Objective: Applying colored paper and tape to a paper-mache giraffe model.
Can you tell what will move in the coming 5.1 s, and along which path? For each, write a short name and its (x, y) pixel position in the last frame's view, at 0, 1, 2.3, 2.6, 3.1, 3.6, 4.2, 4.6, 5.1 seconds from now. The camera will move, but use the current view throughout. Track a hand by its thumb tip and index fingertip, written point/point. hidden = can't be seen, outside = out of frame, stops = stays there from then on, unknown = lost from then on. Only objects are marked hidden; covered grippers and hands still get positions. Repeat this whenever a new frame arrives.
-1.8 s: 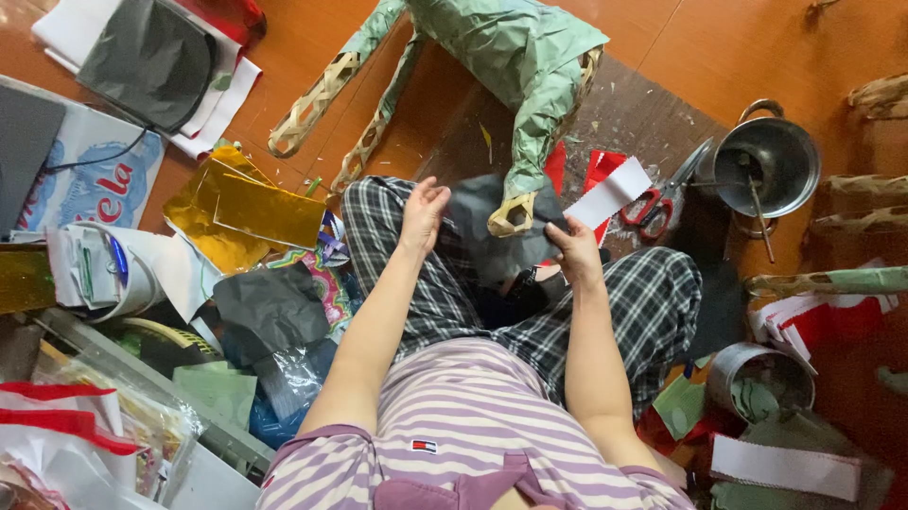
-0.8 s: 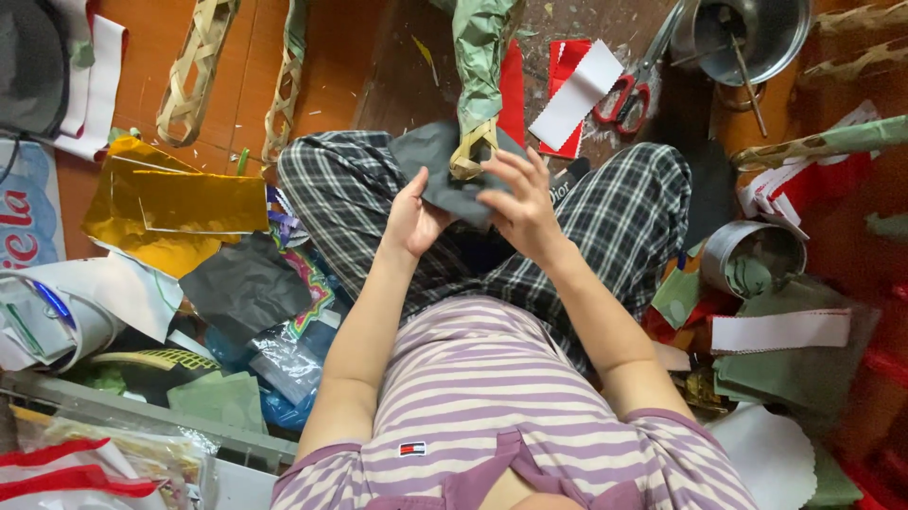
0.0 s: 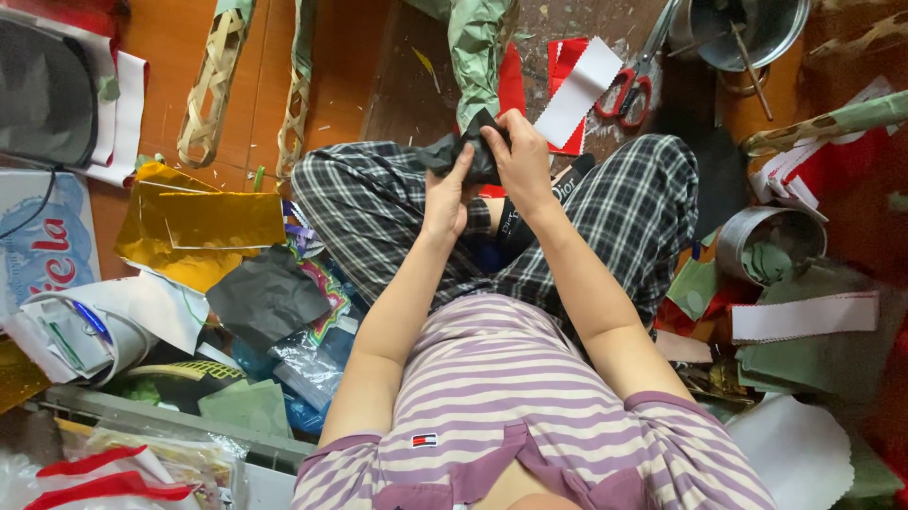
bamboo giraffe model covered in green paper: (477, 40) (476, 56) (464, 25) (452, 13) (448, 13) outside outside outside outside
dark gray paper sheet: (465, 153) (480, 161) (490, 164) (484, 166) (470, 176) (460, 185) (450, 182) (444, 173) (424, 176)
left hand: (470, 144)/(457, 144) (481, 132)/(452, 100) (493, 135)/(482, 117) (482, 134)/(478, 127) (463, 119)/(488, 119) (461, 132)/(476, 129) (444, 135)/(466, 145) (421, 115)/(456, 151) (398, 123)/(437, 144)
right hand: (481, 129)/(494, 135) (483, 130)/(494, 123) (488, 155)/(477, 151) (493, 134)/(522, 122) (456, 95)/(494, 52) (439, 84)/(481, 32) (432, 140)/(467, 74) (676, 225)/(711, 202) (728, 341)/(726, 342)

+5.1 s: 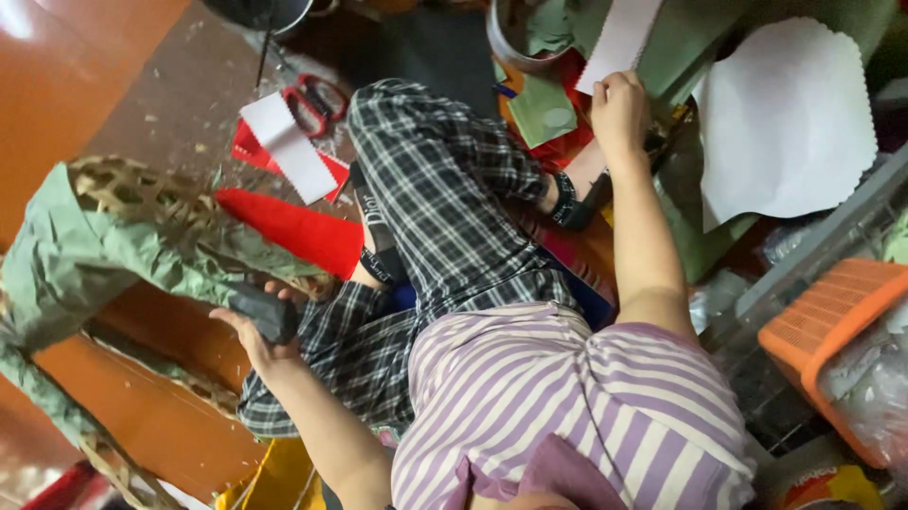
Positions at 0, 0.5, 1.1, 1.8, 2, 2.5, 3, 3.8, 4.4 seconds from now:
bamboo giraffe model covered in green paper: (85, 255) (108, 272) stops
dark gray paper sheet: (264, 312) (284, 328) stops
long red paper strip with white backing: hidden hidden hidden hidden hidden hidden hidden outside (433, 49)
left hand: (207, 311)/(250, 281) (234, 343)/(230, 341) (295, 356)/(292, 353) (291, 371)/(286, 367) (293, 369)/(286, 366) (293, 360)/(287, 359) (236, 308)/(203, 302) (161, 334)/(104, 360) (54, 492)/(46, 458)
right hand: (600, 87)/(602, 89) (537, 50)/(540, 50) (477, 12)/(480, 10) (481, 12)/outside outside outside outside outside outside

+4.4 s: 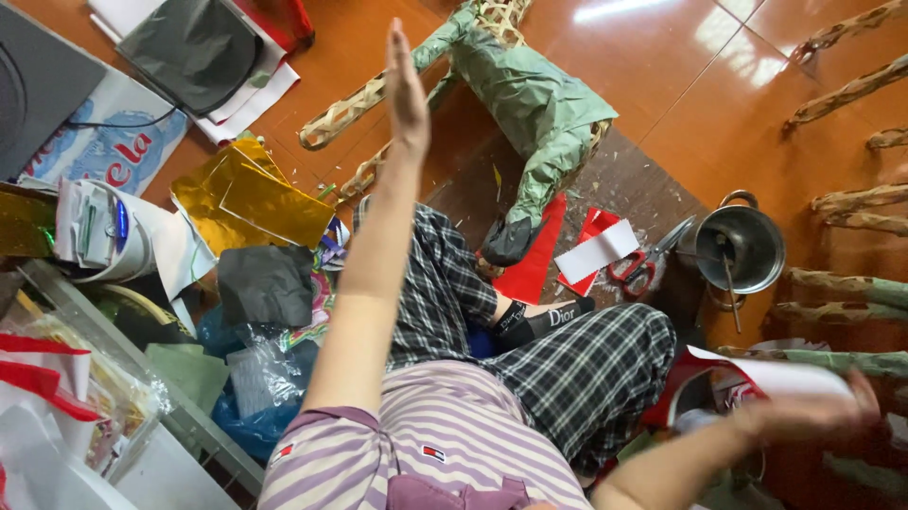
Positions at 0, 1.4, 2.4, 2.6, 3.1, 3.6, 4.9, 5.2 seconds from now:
bamboo giraffe model covered in green paper: (536, 96) (536, 96) (536, 96) (536, 96) (536, 96) (536, 96) (592, 85) (614, 81)
dark gray paper sheet: (506, 241) (506, 241) (506, 241) (506, 241) (506, 241) (506, 241) (528, 252) (536, 254)
long red paper strip with white backing: (773, 375) (583, 267) (663, 311) (678, 342) (656, 317) hidden (728, 213) (713, 310)
long white-backed paper strip with a folded red end: hidden hidden (619, 313) (607, 365) (633, 337) (704, 441) (654, 361) (654, 361)
left hand: (396, 39)/(396, 19) (577, 290)/(604, 259) (605, 346)/(610, 334) (597, 342)/(632, 304) (623, 339)/(645, 297) (535, 359)/(552, 353) (521, 282)/(498, 290) (532, 283)/(512, 288)
right hand: (858, 412)/(855, 369) (604, 327)/(569, 312) (694, 332)/(663, 275) (678, 324)/(615, 330) (596, 331)/(621, 309) unknown

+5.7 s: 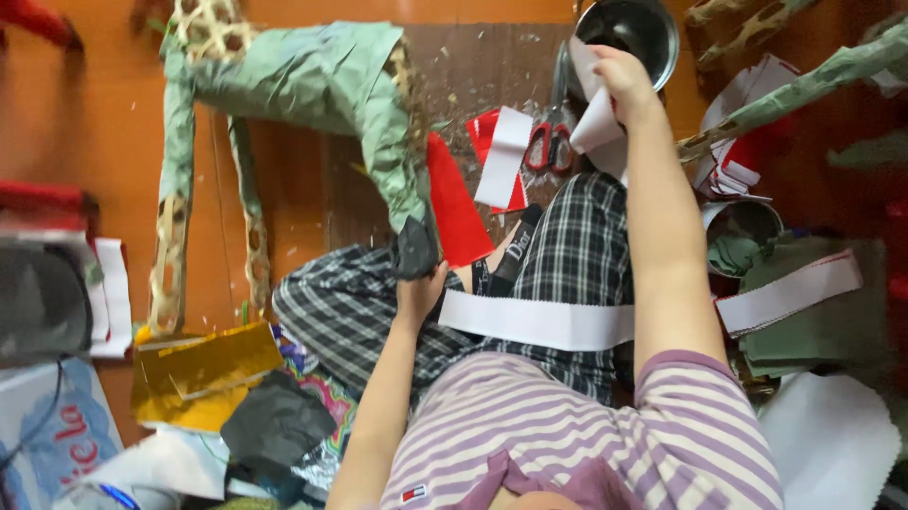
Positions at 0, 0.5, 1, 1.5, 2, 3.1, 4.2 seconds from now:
bamboo giraffe model covered in green paper: (305, 78) (383, 151) (383, 151) (383, 151) (383, 151) (407, 174) (391, 137)
dark gray paper sheet: (414, 249) (426, 246) (426, 246) (426, 246) (426, 246) (447, 248) (438, 257)
long red paper strip with white backing: (596, 106) (524, 202) (468, 208) (482, 200) (469, 201) (496, 200) (441, 223)
left hand: (442, 259)/(435, 262) (381, 249)/(402, 240) (398, 226)/(401, 235) (411, 224)/(416, 232) (428, 224)/(425, 211) (427, 211)/(446, 200) (411, 241)/(424, 245)
right hand: (595, 74)/(587, 50) (449, 219)/(420, 208) (461, 235)/(465, 259) (467, 211)/(474, 204) (468, 207)/(475, 200) (430, 204)/(447, 184) (428, 207)/(433, 204)

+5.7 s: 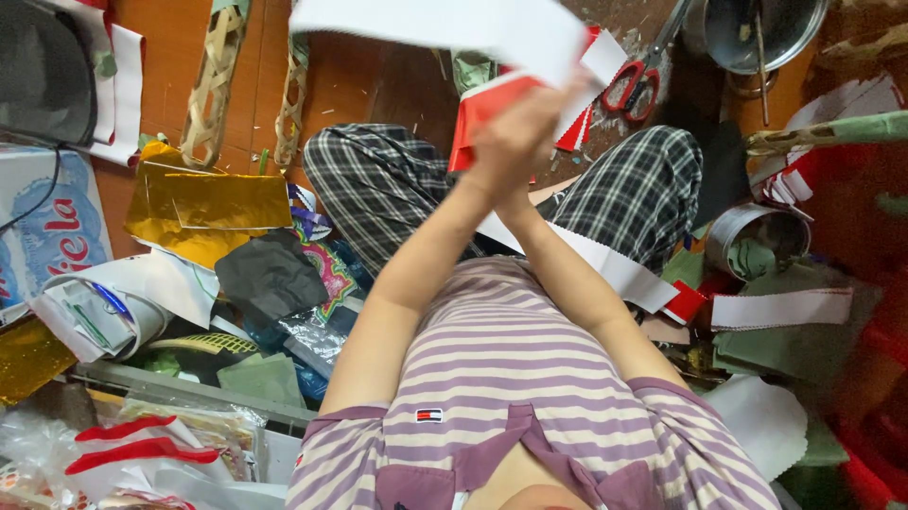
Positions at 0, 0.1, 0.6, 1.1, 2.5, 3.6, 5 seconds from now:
bamboo giraffe model covered in green paper: (472, 68) (473, 63) (482, 35) (485, 37) (476, 8) (481, 6) outside
long red paper strip with white backing: (504, 92) (523, 110) (523, 127) (530, 119) (476, 106) (521, 106) (501, 72)
left hand: (543, 122)/(562, 94) (567, 135)/(592, 101) (504, 144)/(483, 128) (507, 146)/(475, 108) (546, 88)/(555, 35) (490, 119)/(457, 81) (474, 67)/(454, 48)
right hand: (474, 133)/(506, 99) (492, 128)/(514, 108) (509, 122)/(515, 123) (481, 123)/(486, 104) (493, 106)/(506, 98) (454, 85)/(499, 43) (523, 60)/(517, 60)

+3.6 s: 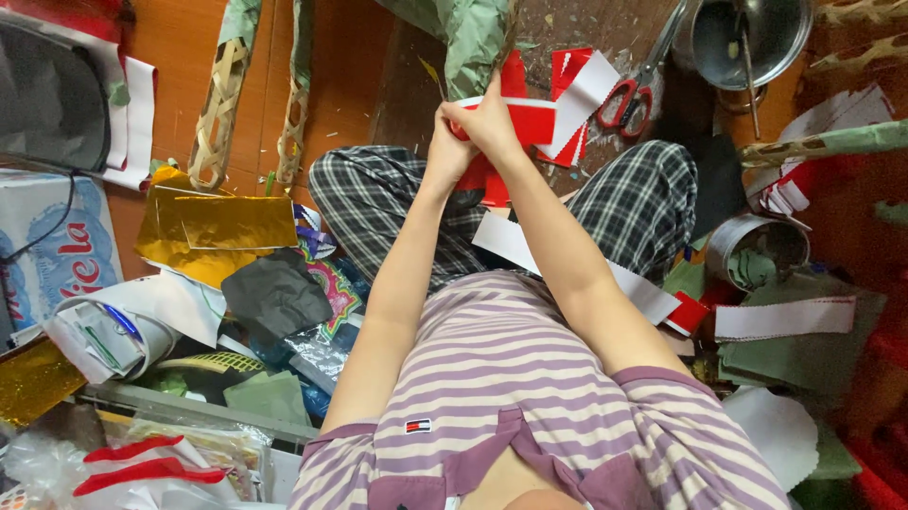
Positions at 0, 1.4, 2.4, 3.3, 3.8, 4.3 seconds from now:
bamboo giraffe model covered in green paper: (471, 31) (449, 3) outside outside stops
long red paper strip with white backing: (514, 125) (493, 93) (485, 106) (502, 99) (475, 101) (470, 131)
left hand: (484, 138)/(451, 103) (466, 89)/(447, 71) (496, 108)/(477, 105) (481, 110)/(480, 101) (482, 109)/(485, 105) (481, 106)/(487, 117)
right hand: (448, 107)/(490, 65) (514, 81)/(508, 81) (450, 151)/(476, 131) (537, 84)/(535, 88) (480, 108)/(498, 73) (479, 50)/(469, 72)

